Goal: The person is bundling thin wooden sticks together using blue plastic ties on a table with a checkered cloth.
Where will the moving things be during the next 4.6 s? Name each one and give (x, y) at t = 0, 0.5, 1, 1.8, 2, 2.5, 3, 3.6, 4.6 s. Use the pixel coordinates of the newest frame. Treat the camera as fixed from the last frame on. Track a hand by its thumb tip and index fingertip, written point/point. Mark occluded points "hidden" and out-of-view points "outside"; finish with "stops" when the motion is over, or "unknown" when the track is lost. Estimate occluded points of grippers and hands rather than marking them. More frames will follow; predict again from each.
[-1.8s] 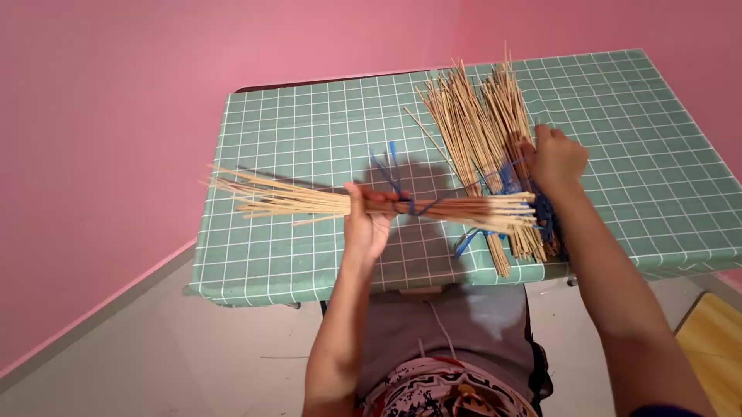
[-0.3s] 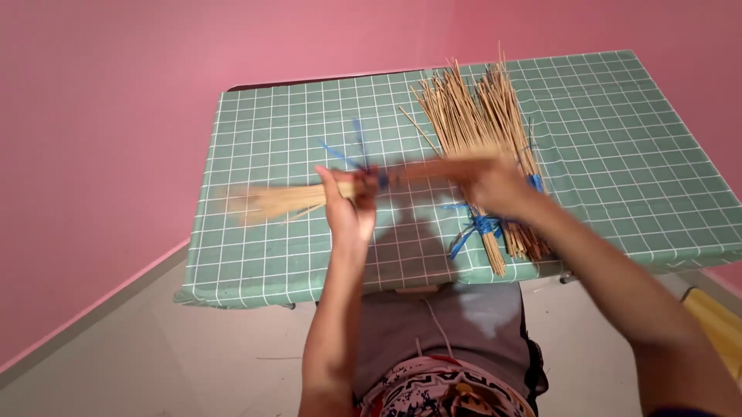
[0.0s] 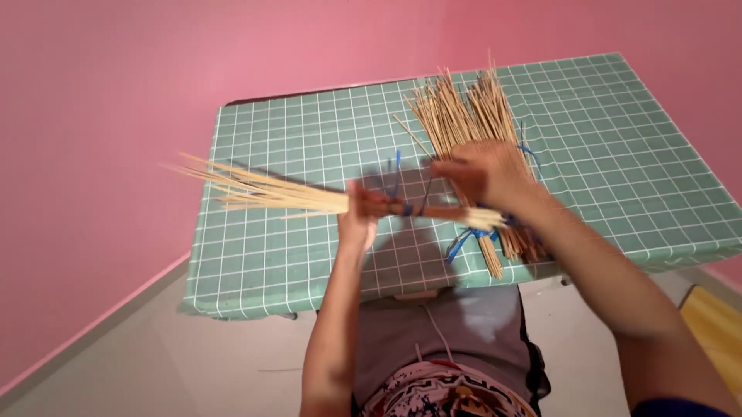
bundle of thin wooden sticks: (354, 204) (346, 207) (332, 207) (347, 204) (322, 200) (354, 203) (341, 211) (327, 204) (335, 205)
blue plastic tie: (407, 208) (410, 211) (402, 203) (382, 203) (392, 197) (395, 214) (394, 228) (397, 208) (399, 204)
left hand: (344, 176)/(375, 196) (350, 180)/(379, 199) (341, 188)/(359, 202) (320, 180)/(339, 202) (328, 173)/(349, 197) (327, 172)/(349, 199) (333, 182)/(352, 206) (325, 174)/(350, 201) (324, 181)/(352, 204)
right hand: (444, 174)/(437, 173) (441, 173)/(427, 171) (443, 203)/(434, 197) (447, 213)/(445, 213) (434, 233)/(427, 226) (433, 227)/(419, 233) (465, 207)/(459, 211) (438, 255)/(445, 252) (445, 199)/(442, 214)

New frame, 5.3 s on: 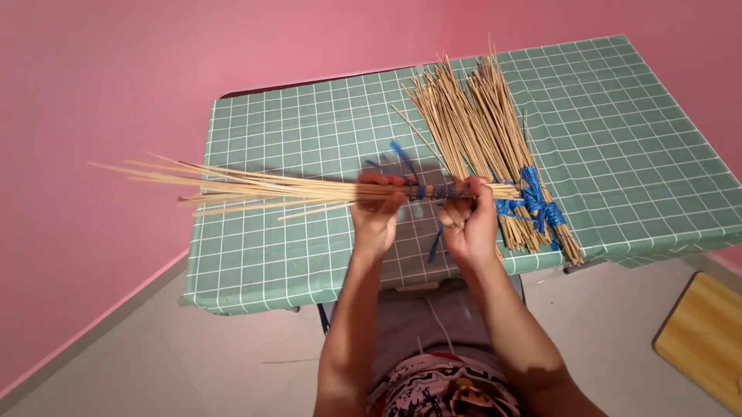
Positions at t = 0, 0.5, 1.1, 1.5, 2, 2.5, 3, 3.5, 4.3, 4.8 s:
bundle of thin wooden sticks: (325, 191) (330, 197) (330, 222) (327, 225) (335, 222) (332, 201) (311, 197) (321, 209) (311, 209) (307, 206)
blue plastic tie: (427, 191) (438, 195) (432, 205) (432, 201) (429, 205) (408, 165) (431, 168) (462, 174) (427, 193) (421, 199)
left hand: (401, 189)/(386, 181) (436, 202)/(425, 188) (435, 205)/(428, 177) (433, 205)/(432, 191) (429, 205)/(428, 200) (403, 163)/(400, 162) (424, 167)/(420, 163) (445, 185)/(440, 177) (422, 191)/(419, 189) (419, 193)/(413, 191)
right hand: (471, 180)/(471, 191) (463, 181)/(457, 199) (447, 189)/(450, 203) (446, 190)/(451, 202) (440, 195)/(443, 214) (422, 168)/(420, 188) (469, 155)/(472, 159) (488, 149)/(519, 130) (427, 193)/(424, 185) (425, 197)/(423, 188)

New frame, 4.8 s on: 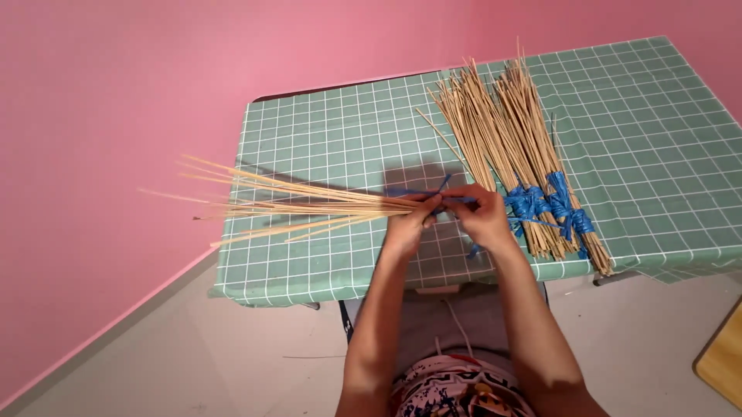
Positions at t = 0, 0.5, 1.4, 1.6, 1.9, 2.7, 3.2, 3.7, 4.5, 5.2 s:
bundle of thin wooden sticks: (330, 204) (335, 202) (332, 212) (316, 224) (332, 226) (321, 203) (320, 179) (349, 167) (583, 125) (581, 156)
blue plastic tie: (442, 200) (447, 202) (433, 212) (433, 211) (434, 210) (418, 198) (412, 204) (440, 208) (606, 191) (601, 202)
left hand: (440, 195)/(434, 192) (448, 199)/(442, 199) (445, 207)/(437, 199) (439, 201)/(434, 196) (436, 203)/(436, 197) (409, 174)/(400, 166) (403, 171)/(390, 168) (448, 185)/(440, 178) (423, 186)/(429, 182) (413, 188)/(419, 185)
right hand: (446, 198)/(444, 189) (446, 195)/(448, 188) (444, 200)/(440, 194) (445, 202)/(437, 198) (444, 198)/(437, 197) (446, 200)/(436, 204) (439, 209)/(429, 215) (437, 221)/(445, 197) (592, 195)/(604, 173) (620, 211)/(647, 189)

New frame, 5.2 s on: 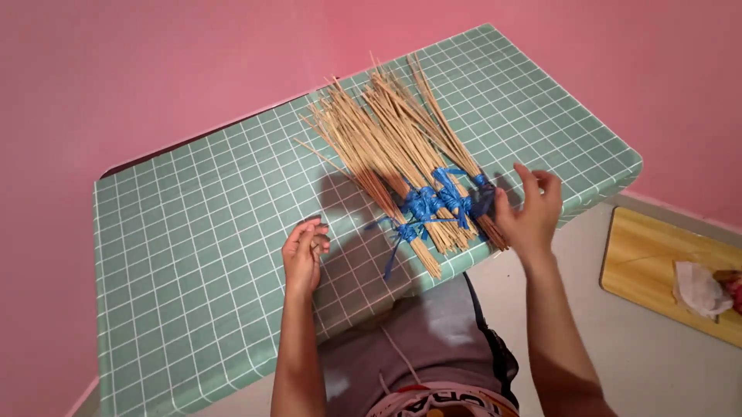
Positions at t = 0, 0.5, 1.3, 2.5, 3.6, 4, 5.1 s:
bundle of thin wooden sticks: (374, 188) (369, 192) (258, 268) (270, 255) (267, 256) (261, 244) (255, 244)
blue plastic tie: (406, 232) (391, 232) (335, 212) (465, 141) (521, 162) stops
left hand: (310, 227)/(317, 221) (311, 228)/(317, 222) (290, 226)/(315, 226) (277, 227)/(296, 236) (294, 231)/(296, 230) (282, 220)/(291, 223) (300, 243)/(283, 243)
right hand: (497, 194)/(510, 170) (382, 229)/(398, 221) (330, 235)/(325, 225) (468, 137)/(475, 111) (350, 274)/(351, 269) stops

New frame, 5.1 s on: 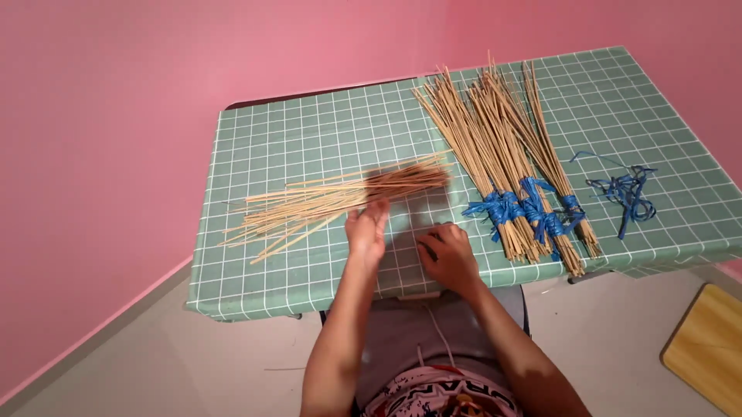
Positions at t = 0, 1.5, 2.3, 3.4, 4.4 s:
bundle of thin wooden sticks: (473, 166) (477, 175) (350, 195) (314, 211) (317, 213)
blue plastic tie: (500, 207) (498, 218) (431, 223) (543, 192) (617, 185)
left hand: (376, 207)/(360, 203) (366, 201)/(364, 193) (360, 193)/(362, 179) (273, 191)/(280, 214) (265, 205)/(277, 224)
right hand: (419, 245)/(421, 241) (486, 217)/(503, 214) (424, 224)/(426, 208) (561, 191)/(561, 179) (602, 196)/(629, 173)

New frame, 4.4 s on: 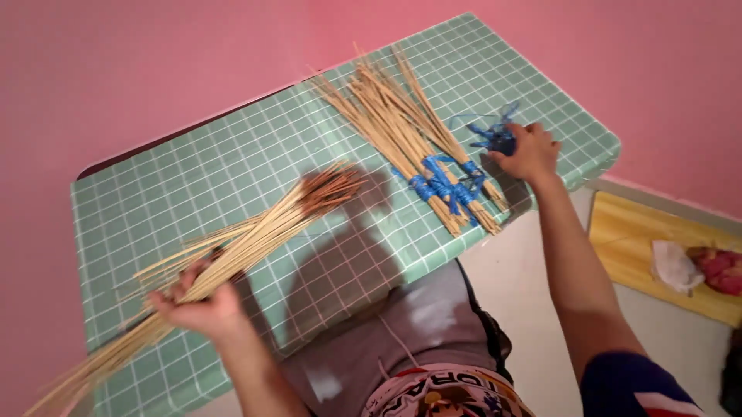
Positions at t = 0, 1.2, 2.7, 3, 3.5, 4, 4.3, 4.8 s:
bundle of thin wooden sticks: (226, 266) (237, 258) (257, 240) (246, 241) stops
blue plastic tie: (504, 140) (519, 166) stops
bundle of thin wooden sticks: (392, 153) (392, 153) (392, 153) (392, 153) (392, 153) (376, 142) (263, 196) (221, 292)
blue plastic tie: (421, 186) (421, 186) (421, 186) (421, 186) (421, 186) (411, 184) (369, 220) (320, 221)
left hand: (155, 283)/(179, 299) (193, 261)/(230, 243) (264, 224)/(285, 229) (269, 216)/(279, 237) (297, 231)/(299, 258) (306, 238)/(317, 249) (304, 226)/(295, 198) (264, 235)/(277, 220)
right hand: (495, 154)/(510, 127) (346, 167)/(343, 148) (354, 232)/(347, 213) (355, 229)/(347, 210) (414, 189)/(424, 174) (404, 188)/(416, 181) (360, 227)/(363, 210) (328, 234)/(331, 217)

